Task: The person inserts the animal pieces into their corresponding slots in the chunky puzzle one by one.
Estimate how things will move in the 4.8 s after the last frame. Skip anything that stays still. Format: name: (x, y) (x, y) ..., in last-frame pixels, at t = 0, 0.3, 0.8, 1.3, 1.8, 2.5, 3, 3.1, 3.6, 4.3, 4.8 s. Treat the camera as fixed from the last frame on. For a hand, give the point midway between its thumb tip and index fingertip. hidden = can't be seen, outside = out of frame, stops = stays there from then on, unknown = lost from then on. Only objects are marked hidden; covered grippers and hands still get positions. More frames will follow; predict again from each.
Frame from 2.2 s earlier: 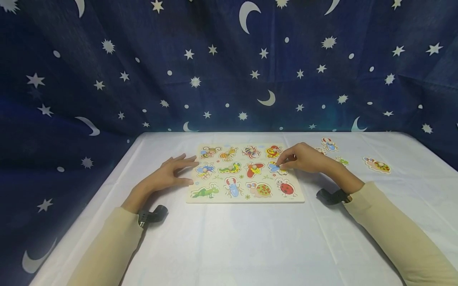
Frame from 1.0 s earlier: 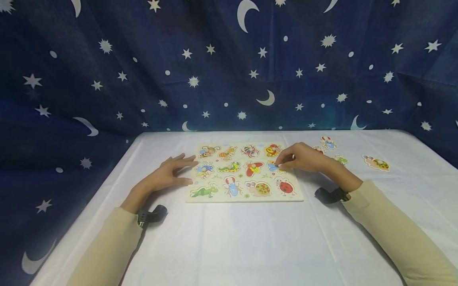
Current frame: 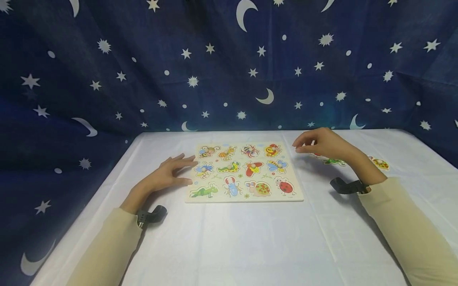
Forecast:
green grasshopper puzzle piece: (334, 161) (334, 161) (334, 161) (334, 160) (334, 160) (330, 158) (319, 156) (315, 157) (297, 158) (263, 162) (246, 167)
right hand: (299, 149) (317, 142) (335, 151) (337, 159) (337, 160) (337, 157) (325, 155) (321, 156) (302, 158) (269, 161) (251, 166)

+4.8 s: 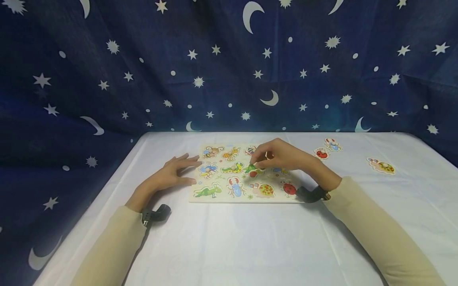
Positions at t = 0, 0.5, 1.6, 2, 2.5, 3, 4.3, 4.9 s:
green grasshopper puzzle piece: (251, 168) (235, 173) (207, 188) stops
right hand: (255, 167) (238, 172) (211, 186) (208, 190) (207, 192) (207, 193) (289, 148) (322, 136)

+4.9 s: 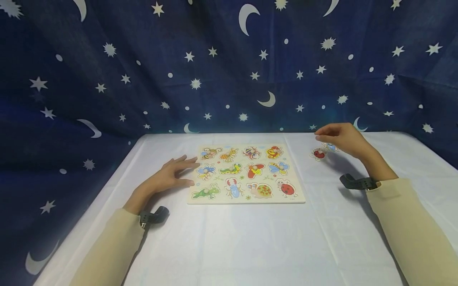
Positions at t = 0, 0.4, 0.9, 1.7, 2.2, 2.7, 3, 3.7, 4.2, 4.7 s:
blue stag beetle puzzle piece: (331, 147) (331, 147) (329, 145) (329, 145) (328, 145) (327, 145) (327, 145) (321, 137) (312, 133) (302, 134)
right hand: (319, 136) (327, 138) (334, 143) (333, 143) (332, 144) (332, 145) (333, 144) (324, 135) (315, 131) (305, 131)

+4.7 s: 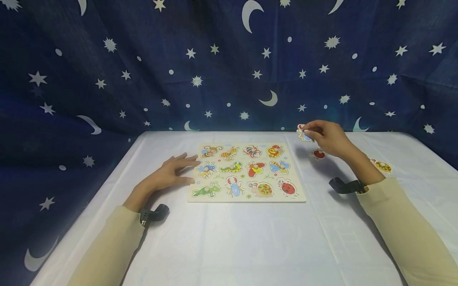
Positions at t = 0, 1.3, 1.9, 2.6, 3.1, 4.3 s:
blue stag beetle puzzle piece: (305, 133) (276, 148) (258, 159) (242, 174) (236, 183) (234, 188)
right hand: (307, 131) (276, 147) (258, 158) (242, 173) (235, 181) (233, 188)

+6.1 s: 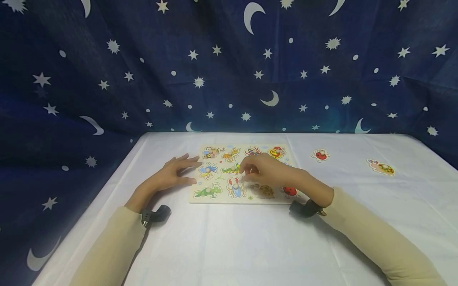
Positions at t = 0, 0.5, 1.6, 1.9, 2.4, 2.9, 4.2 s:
right hand: (244, 178) (267, 168) (316, 149) (320, 152) (322, 156) (323, 153) (316, 151)

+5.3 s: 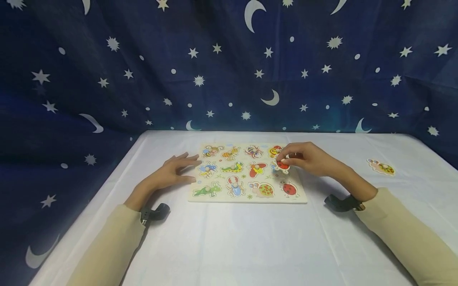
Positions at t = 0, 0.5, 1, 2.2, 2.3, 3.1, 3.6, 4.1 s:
red ladybug puzzle piece: (283, 164) (277, 171) (286, 183) (289, 187) stops
right hand: (282, 163) (276, 171) (285, 183) (290, 187) (290, 188) (290, 183) (312, 162) (335, 150)

